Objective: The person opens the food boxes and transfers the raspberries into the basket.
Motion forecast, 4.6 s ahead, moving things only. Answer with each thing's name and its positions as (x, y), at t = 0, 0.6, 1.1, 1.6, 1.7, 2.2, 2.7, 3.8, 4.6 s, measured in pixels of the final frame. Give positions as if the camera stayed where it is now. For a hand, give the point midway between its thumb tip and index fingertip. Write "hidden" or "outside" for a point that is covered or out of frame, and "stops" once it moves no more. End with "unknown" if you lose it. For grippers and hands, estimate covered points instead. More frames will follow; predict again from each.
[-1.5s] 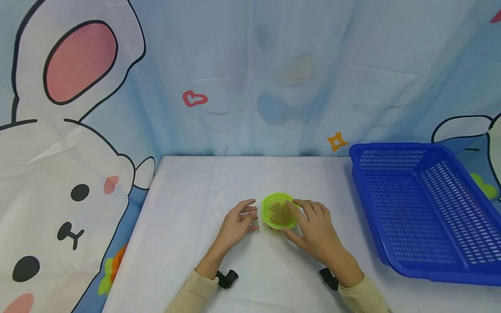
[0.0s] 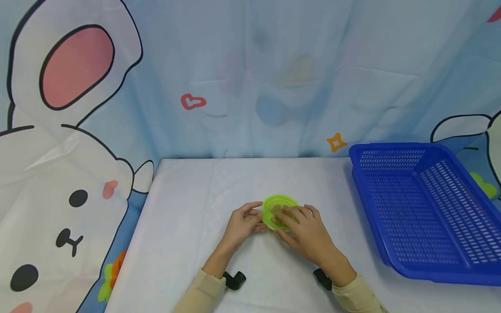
green plastic lid: (280, 212) (283, 205) (289, 196) (301, 183) (299, 183) (290, 187) stops
right hand: (290, 221) (295, 213) (309, 198) (325, 178) (325, 177) (315, 179) (316, 181) (310, 191) (292, 208)

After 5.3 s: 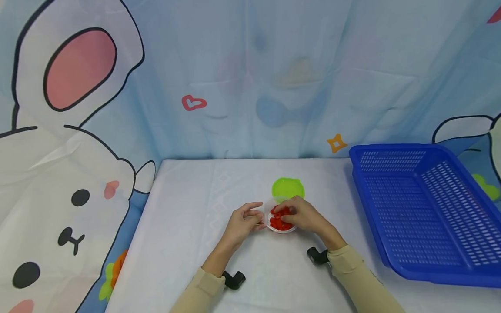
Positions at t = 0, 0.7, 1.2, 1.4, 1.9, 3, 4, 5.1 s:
red raspberry: hidden hidden hidden hidden (278, 212) (302, 202) (376, 163) (378, 180)
right hand: (291, 214) (291, 214) (291, 213) (291, 214) (292, 212) (317, 202) (387, 164) (390, 156)

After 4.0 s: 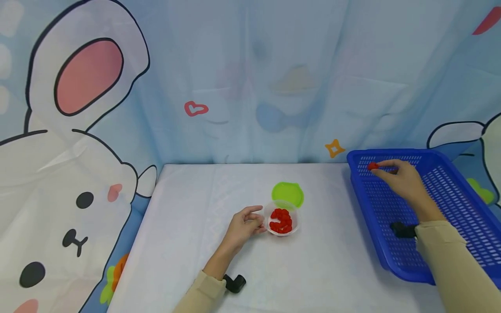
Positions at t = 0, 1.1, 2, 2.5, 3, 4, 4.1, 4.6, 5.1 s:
red raspberry: (373, 167) (375, 183) stops
red raspberry: hidden hidden hidden hidden hidden (276, 223) (276, 222) (285, 211) (300, 199)
right hand: (384, 168) (387, 160) (308, 183) (291, 209) (290, 221) (291, 220) (291, 218) (297, 209) (313, 198)

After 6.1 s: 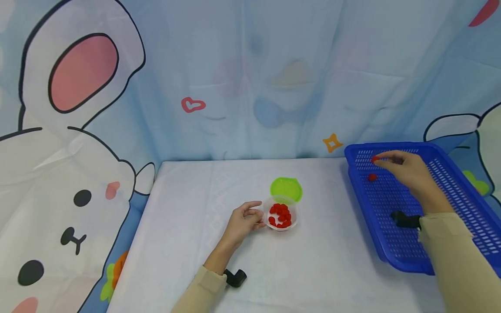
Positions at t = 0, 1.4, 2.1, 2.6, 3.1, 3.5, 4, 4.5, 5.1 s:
red raspberry: (375, 160) (381, 181) stops
red raspberry: hidden hidden hidden hidden hidden (271, 216) (270, 214) (277, 204) (296, 190)
right hand: (385, 159) (362, 150) (299, 189) (286, 209) (284, 213) (284, 215) (283, 210) (291, 203) (311, 188)

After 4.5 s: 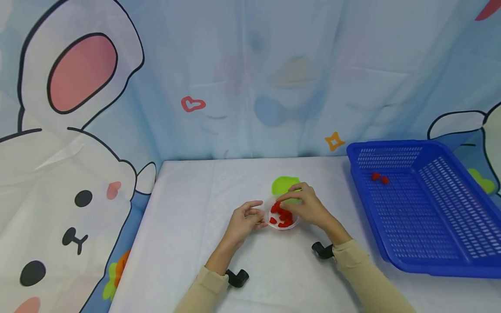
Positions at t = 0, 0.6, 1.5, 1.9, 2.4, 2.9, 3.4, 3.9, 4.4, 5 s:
red raspberry: (279, 203) (298, 189) (382, 156) (396, 170) (394, 180) stops
right hand: (293, 203) (313, 187) (394, 154) (409, 167) (409, 177) (383, 153) (338, 165) (305, 188) (290, 205) (287, 215)

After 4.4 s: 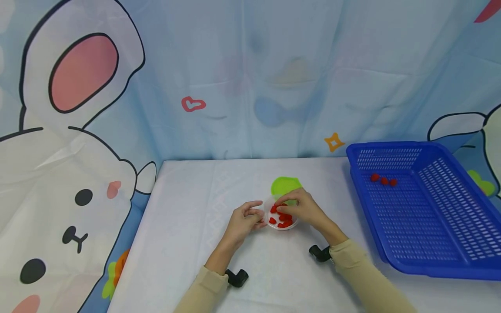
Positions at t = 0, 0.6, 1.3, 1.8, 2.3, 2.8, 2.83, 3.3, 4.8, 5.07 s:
red raspberry: (272, 221) (272, 221) (271, 219) (270, 215) (273, 207) (292, 196) (294, 194) (355, 169) (379, 187) (378, 192)
right hand: (289, 205) (286, 216) (285, 216) (285, 212) (288, 206) (306, 195) (308, 194) (367, 169) (391, 185) (382, 169)

